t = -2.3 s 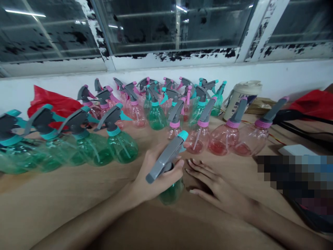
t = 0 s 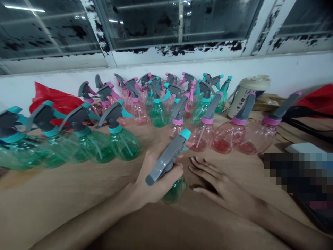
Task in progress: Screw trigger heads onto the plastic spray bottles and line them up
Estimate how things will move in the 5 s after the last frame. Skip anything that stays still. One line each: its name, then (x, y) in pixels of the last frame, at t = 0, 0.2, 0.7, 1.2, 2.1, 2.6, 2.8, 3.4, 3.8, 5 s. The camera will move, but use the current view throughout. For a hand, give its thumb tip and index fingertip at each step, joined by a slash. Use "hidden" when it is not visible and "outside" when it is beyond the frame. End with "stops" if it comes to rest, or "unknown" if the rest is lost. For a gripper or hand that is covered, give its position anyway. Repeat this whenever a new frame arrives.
left hand: (178, 163)/(181, 161) (175, 163)/(181, 163) (178, 160)/(177, 164) (179, 159)/(178, 163) (180, 160)/(182, 157) (178, 160)/(179, 162) (178, 160)/(178, 163) (179, 159)/(184, 162) (180, 159)/(179, 160) (173, 184)/(162, 157)

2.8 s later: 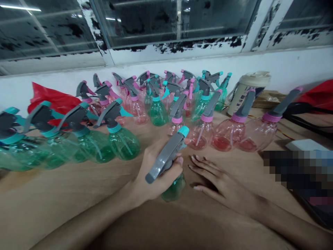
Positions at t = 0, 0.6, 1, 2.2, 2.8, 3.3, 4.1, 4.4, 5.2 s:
green spray bottle: (171, 174) (168, 175) (170, 174) (165, 173) (147, 141) (147, 135) stops
pink spray bottle: (176, 125) (176, 125) (176, 125) (176, 125) (175, 129) (175, 132) (185, 156) (182, 182) (176, 180)
left hand: (177, 159)/(177, 162) (178, 158)/(183, 161) (179, 158)/(178, 159) (173, 183)/(161, 156) (155, 148)/(142, 130) (155, 142)/(144, 128) (151, 165)/(141, 141) (191, 191)/(181, 148) (183, 164)/(178, 166)

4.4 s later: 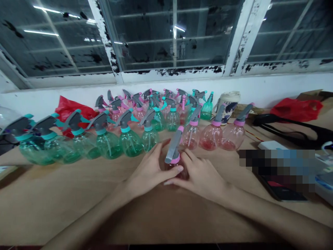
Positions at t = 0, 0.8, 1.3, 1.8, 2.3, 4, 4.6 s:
pink spray bottle: (174, 164) (170, 161) (169, 159) (168, 158) hidden (168, 157) (169, 157)
left hand: (179, 166)/(173, 141) (175, 152)/(171, 152) (174, 148)/(176, 148) (173, 149)/(172, 152) unknown
right hand: (168, 181)/(177, 161) (191, 174)/(185, 161) stops

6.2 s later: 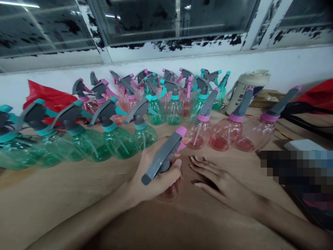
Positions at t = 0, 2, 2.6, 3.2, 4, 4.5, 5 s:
pink spray bottle: (168, 174) hidden (166, 173) (171, 173) (179, 152) (172, 134) (171, 130)
right hand: (199, 186)/(190, 167) (199, 186)/(190, 166) (199, 186)/(190, 166) (187, 207)/(186, 164) (174, 172)/(184, 147) (166, 147)/(181, 129) (187, 142)/(192, 130)

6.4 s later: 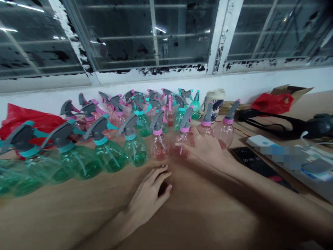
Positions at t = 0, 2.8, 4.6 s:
pink spray bottle: (184, 138) hidden (166, 171)
right hand: (179, 143)/(190, 132) (187, 192)/(178, 170) (187, 191)/(178, 171)

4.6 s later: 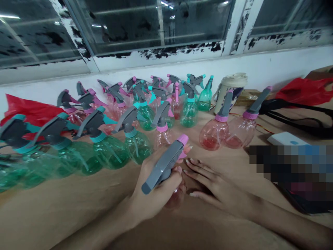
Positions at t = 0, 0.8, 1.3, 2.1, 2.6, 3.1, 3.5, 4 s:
left hand: (176, 169)/(187, 161) (175, 167)/(180, 169) (175, 166)/(180, 169) (178, 161)/(182, 164) (176, 162)/(177, 165) (179, 162)/(180, 163) (180, 161)/(182, 164) unknown

